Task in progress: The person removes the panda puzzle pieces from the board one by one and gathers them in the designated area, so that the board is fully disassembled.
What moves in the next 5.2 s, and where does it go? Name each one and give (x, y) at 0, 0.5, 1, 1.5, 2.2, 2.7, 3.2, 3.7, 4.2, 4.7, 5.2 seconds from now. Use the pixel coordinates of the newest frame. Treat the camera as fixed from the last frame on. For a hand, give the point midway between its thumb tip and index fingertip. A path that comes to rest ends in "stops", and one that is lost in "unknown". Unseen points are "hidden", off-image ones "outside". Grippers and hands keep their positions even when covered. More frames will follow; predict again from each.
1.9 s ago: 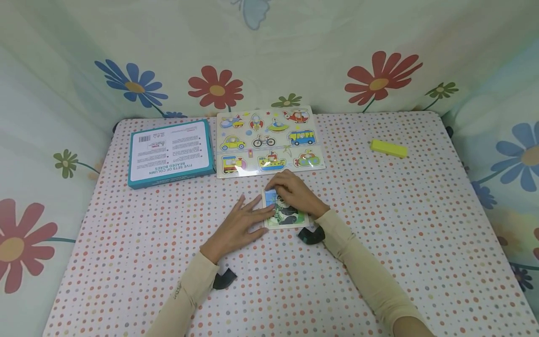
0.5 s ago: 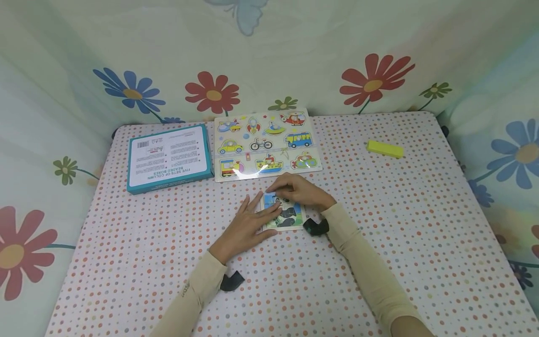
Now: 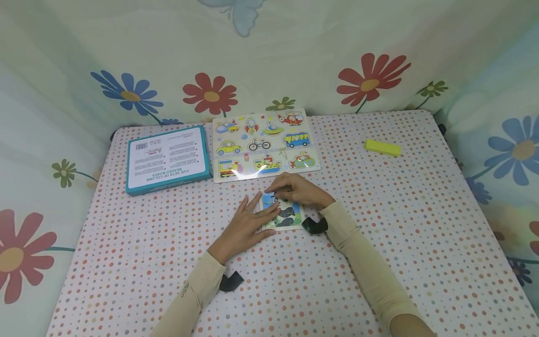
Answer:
blue sky corner puzzle piece: (268, 199) (268, 199) (269, 197) (292, 187) (315, 191) stops
right hand: (283, 194) (282, 195) (283, 192) (307, 182) (329, 185) (328, 187) (328, 183) (291, 191) (287, 194) stops

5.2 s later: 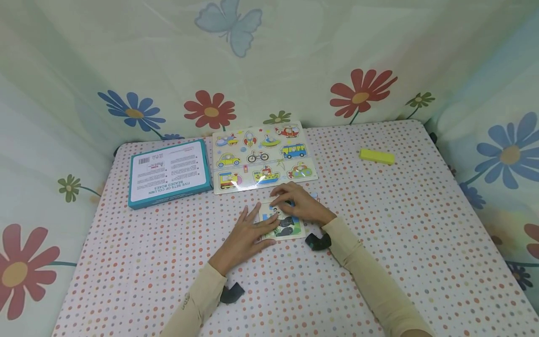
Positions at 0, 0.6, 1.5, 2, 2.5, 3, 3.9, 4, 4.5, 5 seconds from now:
panda face puzzle piece: (277, 210) (277, 210) (277, 207) (278, 206) (279, 206) (277, 206) (309, 194) (315, 193) (327, 195) (330, 198)
right hand: (286, 206) (287, 205) (288, 203) (289, 203) (291, 203) (289, 203) (320, 189) (326, 188) (339, 191) (340, 194)

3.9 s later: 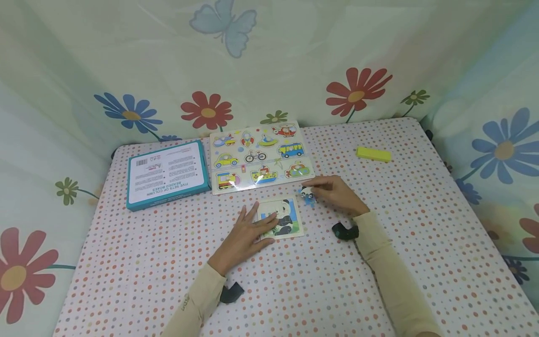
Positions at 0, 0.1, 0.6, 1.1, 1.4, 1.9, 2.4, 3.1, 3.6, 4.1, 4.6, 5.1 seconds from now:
panda face puzzle piece: (307, 193) (313, 192) (325, 194) (328, 197) (325, 196) (324, 196) (326, 196) stops
right hand: (318, 188) (324, 187) (336, 190) (337, 192) (336, 192) (336, 190) (317, 186) (294, 206) (296, 207) (298, 206) (298, 202) (299, 200)

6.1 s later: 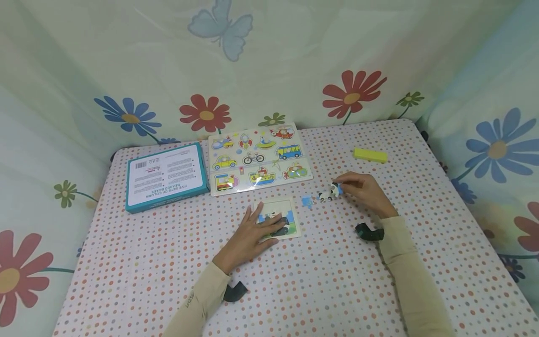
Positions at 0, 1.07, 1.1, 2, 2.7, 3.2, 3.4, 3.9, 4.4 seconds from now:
right hand: (348, 183) (353, 189) (353, 189) (352, 182) (284, 197) (275, 202) stops

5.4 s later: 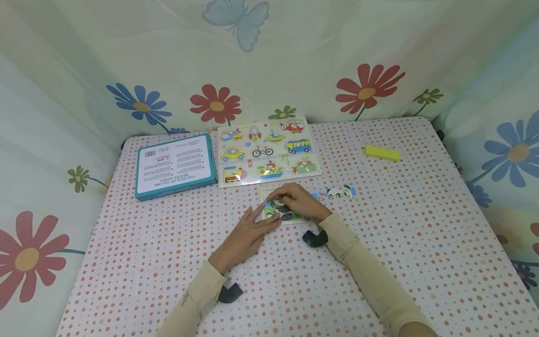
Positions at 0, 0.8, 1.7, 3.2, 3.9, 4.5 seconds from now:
blue and green bamboo puzzle piece: (269, 205) (269, 205) (269, 204) (277, 198) (322, 206) (320, 213)
right hand: (286, 198) (286, 198) (283, 200) (291, 194) (336, 201) (334, 208)

